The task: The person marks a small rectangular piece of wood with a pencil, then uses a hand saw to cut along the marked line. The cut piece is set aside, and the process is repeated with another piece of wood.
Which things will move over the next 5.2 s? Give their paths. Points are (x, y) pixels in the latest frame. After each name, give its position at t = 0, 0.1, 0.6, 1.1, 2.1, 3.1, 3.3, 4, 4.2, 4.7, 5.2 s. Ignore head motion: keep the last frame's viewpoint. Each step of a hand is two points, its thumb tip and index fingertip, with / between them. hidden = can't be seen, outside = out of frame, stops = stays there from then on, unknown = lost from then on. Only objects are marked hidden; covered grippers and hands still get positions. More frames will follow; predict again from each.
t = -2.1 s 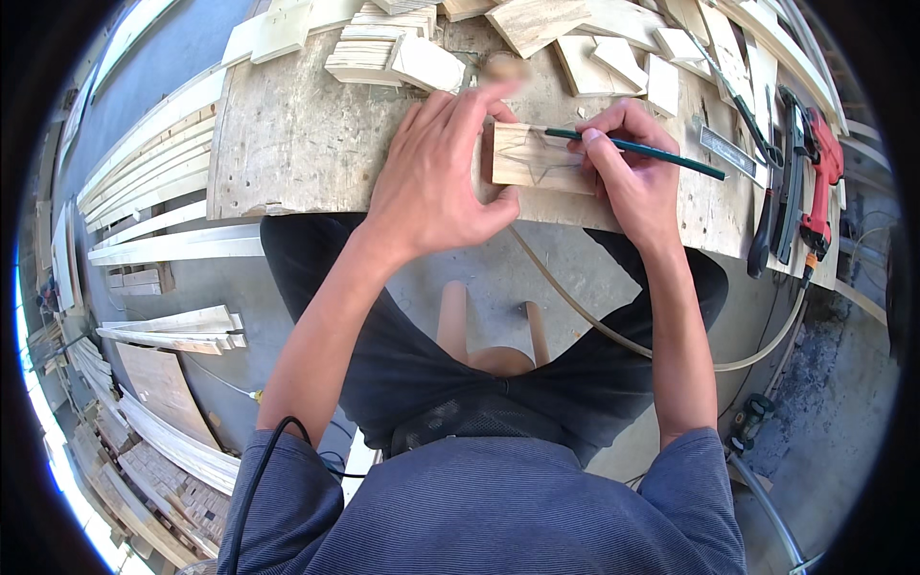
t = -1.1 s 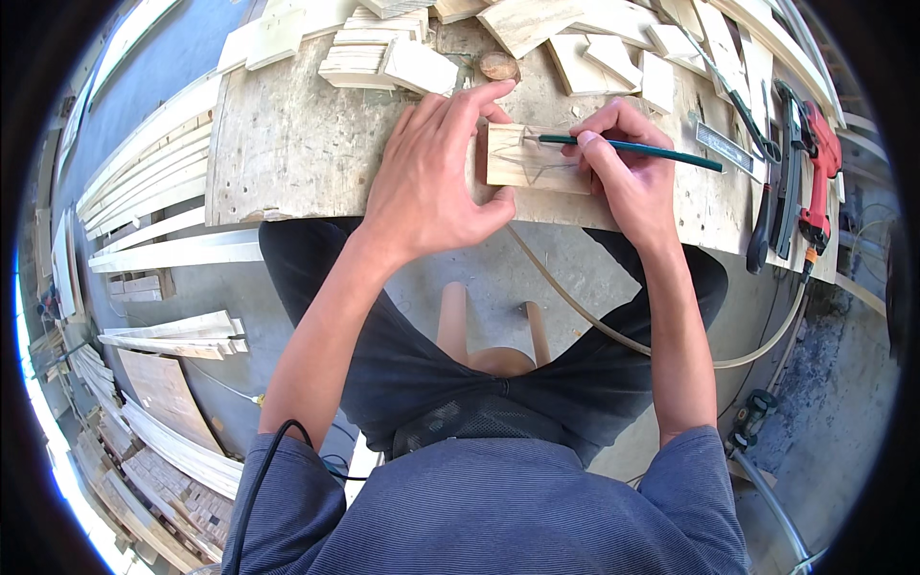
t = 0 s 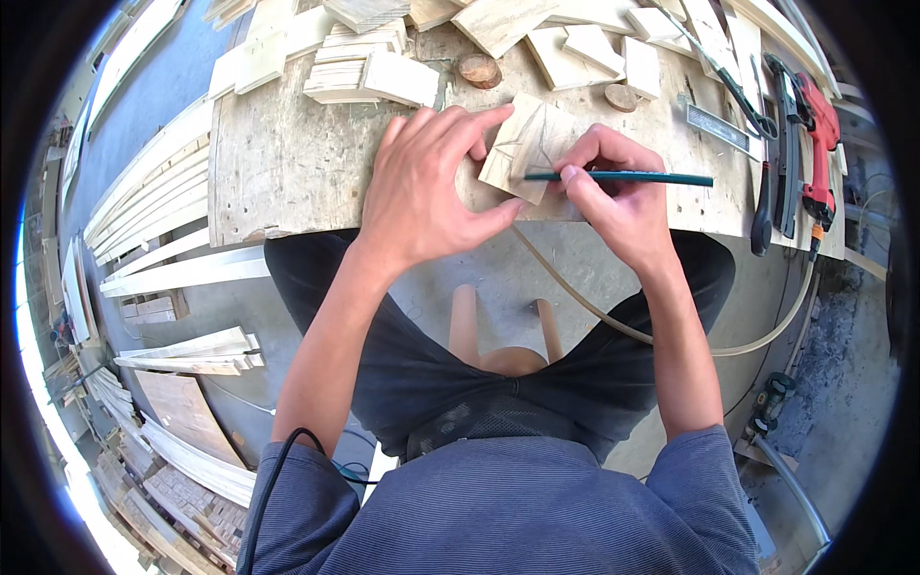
wood block with pencilled star: (526, 148) (526, 149) (525, 149) (524, 148) (535, 162) (516, 153) stops
green pencil: (615, 175) (619, 171) (616, 167) (617, 164) (658, 188) (649, 175) (647, 183) (647, 180) (643, 181) (683, 169) (683, 128)
left hand: (508, 202)/(511, 110) (506, 203)/(512, 113) (506, 203)/(511, 112) (501, 204)/(509, 114) (515, 210)/(505, 101) (521, 212)/(488, 106) (521, 212)/(489, 105) (521, 212)/(488, 106) (521, 212)/(489, 104) (526, 229)/(483, 110) (516, 207)/(462, 155)
right hand: (562, 165)/(564, 171) (563, 163)/(565, 171) (564, 160)/(565, 169) (565, 164)/(567, 171) (610, 172)/(611, 170) (599, 162)/(597, 164) (598, 166)/(596, 166) (599, 162)/(597, 163) (596, 162)/(593, 163) (639, 127)/(630, 123) (662, 108)/(666, 77)

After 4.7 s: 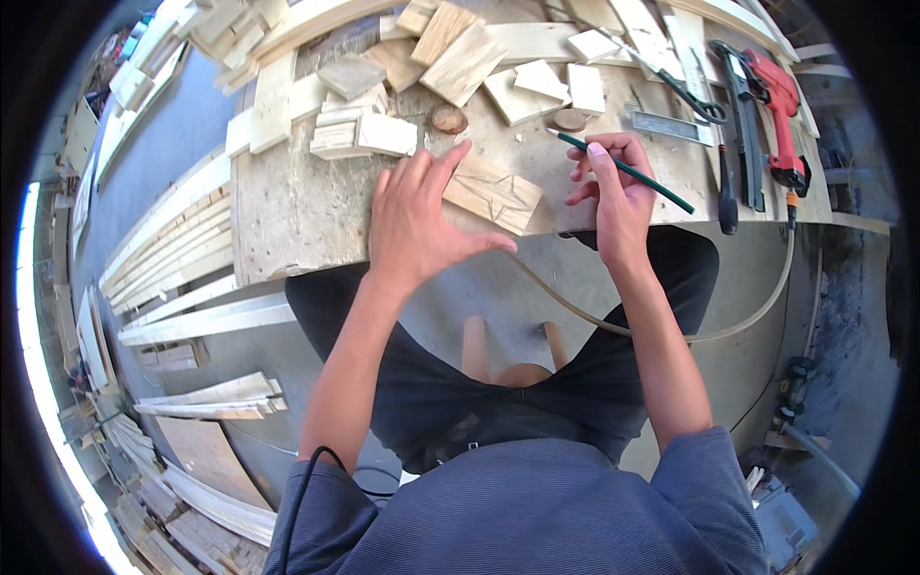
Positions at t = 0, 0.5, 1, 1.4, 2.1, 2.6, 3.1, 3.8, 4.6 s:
wood block with pencilled star: (492, 193) (494, 188) (478, 189) (484, 190) (473, 184) (485, 198) (497, 211) stops
green pencil: (625, 168) (626, 132) (575, 93) stops
black-handled hand saw: (667, 78) (667, 78) (667, 78) (667, 78) (667, 78) (700, 55) (592, 236) (575, 240) (556, 240)
left hand: (509, 247)/(460, 150) (499, 230)/(447, 190) (495, 230)/(447, 195) (498, 229)/(446, 201) (481, 222)/(441, 180) (500, 240)/(458, 191) (505, 254)/(468, 203) (498, 244)/(478, 186) (512, 260)/(494, 203)
right hand: (591, 141)/(584, 140) (614, 120)/(612, 91) (634, 110)/(649, 69) (707, 164)/(723, 150) (708, 139)/(720, 120) (681, 87)/(684, 80) (590, 285)/(595, 249) (579, 279)/(580, 228) (564, 283)/(563, 229)

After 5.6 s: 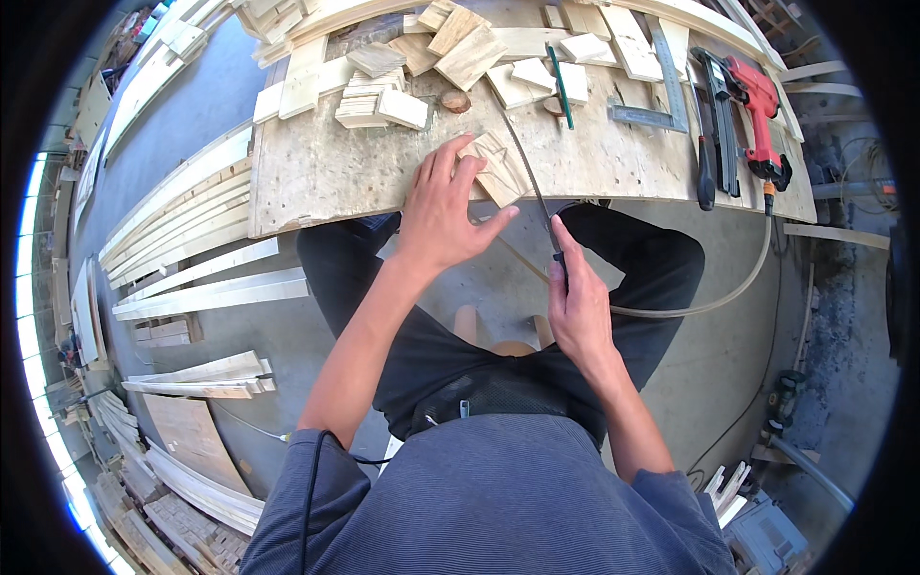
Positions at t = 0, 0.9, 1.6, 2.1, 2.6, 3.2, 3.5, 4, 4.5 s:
black-handled hand saw: (543, 210) (531, 199) (542, 223) (542, 225) (563, 257) (554, 227) (534, 197) (539, 205) (546, 212)
left hand: (508, 210)/(481, 163) (509, 206)/(488, 177) stops
right hand: (554, 267)/(556, 217) (550, 265)/(543, 214) (561, 291)/(556, 242) (561, 289)/(557, 242) (579, 313)/(576, 269) (577, 292)/(570, 247) (561, 263)/(551, 215) (562, 271)/(553, 221) (567, 274)/(559, 225)

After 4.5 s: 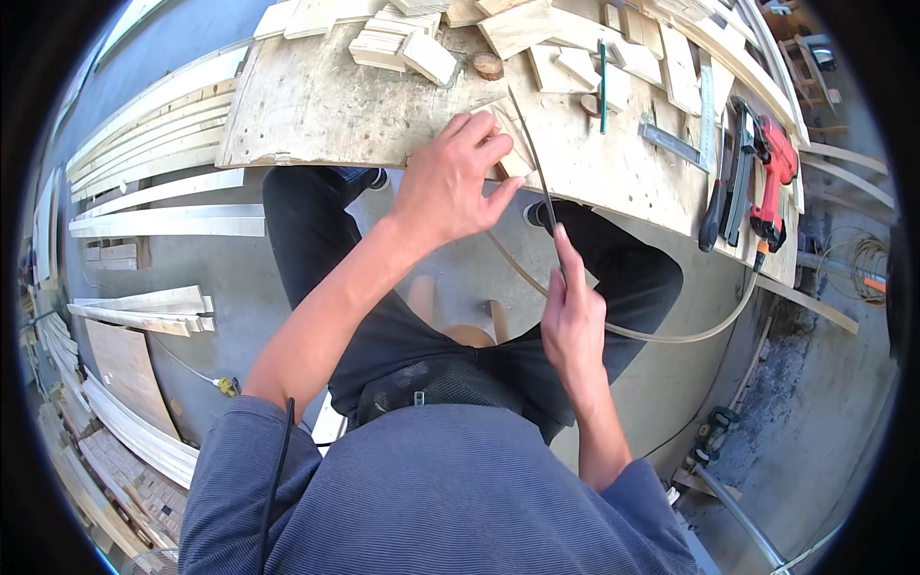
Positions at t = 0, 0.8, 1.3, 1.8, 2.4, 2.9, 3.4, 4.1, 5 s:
black-handled hand saw: (551, 208) (538, 177) (551, 207) (558, 216) (542, 180) (531, 155) (542, 193) (534, 197) (534, 197)
right hand: (553, 276)/(559, 224) (544, 237)/(548, 183) (556, 274)/(561, 223) (563, 277)/(566, 227) (552, 249)/(551, 196) (543, 219)/(541, 168) (551, 263)/(553, 204) (539, 279)/(544, 215) (542, 278)/(545, 215)

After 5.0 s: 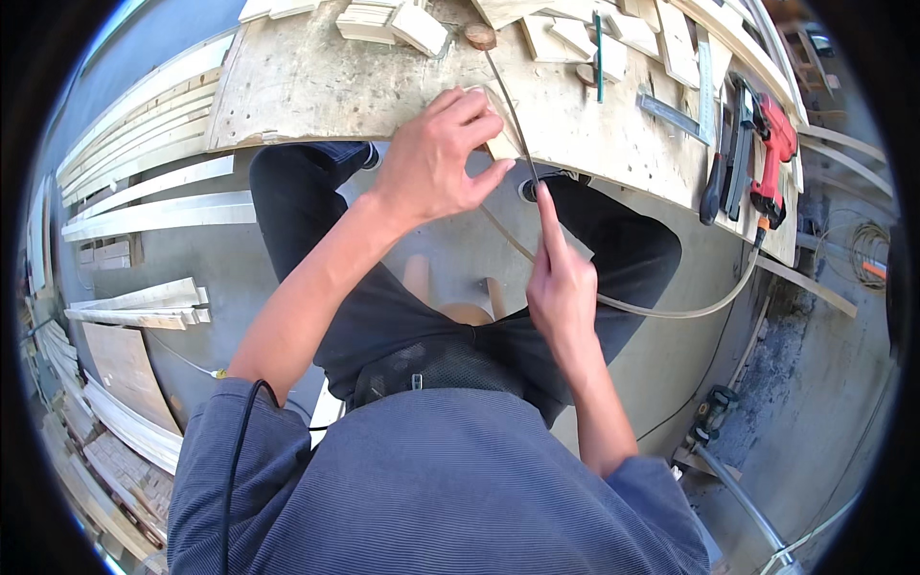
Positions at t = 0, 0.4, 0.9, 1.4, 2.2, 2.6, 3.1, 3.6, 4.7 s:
wood block with pencilled star: (496, 126) (499, 125) (489, 116) (489, 111) (483, 108) (474, 98) (488, 104) stops
black-handled hand saw: (532, 170) (542, 189) (533, 167) (518, 130) (530, 158) (512, 136) (516, 153) (596, 151) (636, 88)
stack of thin wood pieces: (369, 19) (369, 19) (369, 19) (369, 19) (369, 19) (369, 19) (369, 19) (402, 9) (398, 23)
small pale wood block: (418, 29) (418, 29) (418, 29) (418, 29) (418, 29) (418, 29) (418, 29) (418, 29) (383, 38)
left hand: (501, 164)/(489, 137) (504, 161)/(491, 132) (496, 154)/(482, 125) (493, 147)/(481, 118) (494, 141)/(473, 122) (492, 136)/(465, 106) (429, 93)/(416, 56) (403, 47)/(440, 15) (386, 55)/outside
right hand: (540, 252)/(543, 188) (553, 263)/(554, 210) (541, 246)/(544, 185) (527, 203)/(527, 139) (541, 240)/(543, 175) (517, 205)/(522, 146) (518, 219)/(529, 161) (588, 175)/(596, 153) (487, 137)/(515, 91)

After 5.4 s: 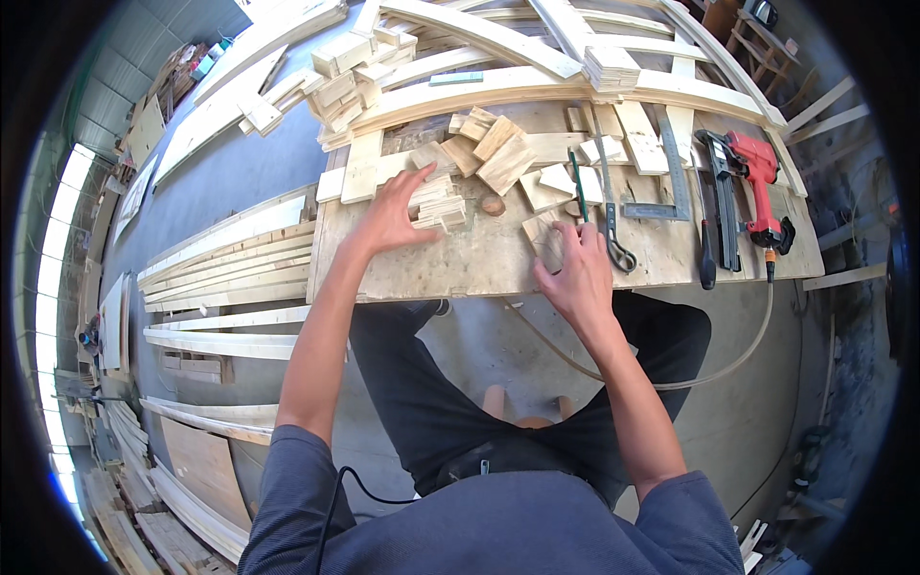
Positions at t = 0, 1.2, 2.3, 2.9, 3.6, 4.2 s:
wood block with pencilled star: (548, 237) (567, 286) (563, 278) (553, 266) (540, 254) (545, 253)
black-handled hand saw: (608, 201) (608, 201) (608, 201) (608, 201) (608, 201) (631, 215)
stack of thin wood pieces: (436, 204) (543, 219) (513, 210) (531, 213) (542, 206) (542, 206)
small pale wood block: (438, 221) (547, 240) (492, 256) (396, 251) stops
small pale wood pieces: hidden hidden (496, 241) (415, 214) stops
left hand: (434, 237)/(433, 165) (539, 256)/(539, 185) (490, 267)/(487, 239) (521, 230)/(525, 197) (528, 277)/(527, 245) (540, 287)/(532, 257)
right hand: (542, 262)/(560, 228) (562, 314)/(580, 281) (554, 305)/(576, 275) (544, 292)/(563, 268) (526, 286)/(548, 246) (633, 230)/(643, 208)

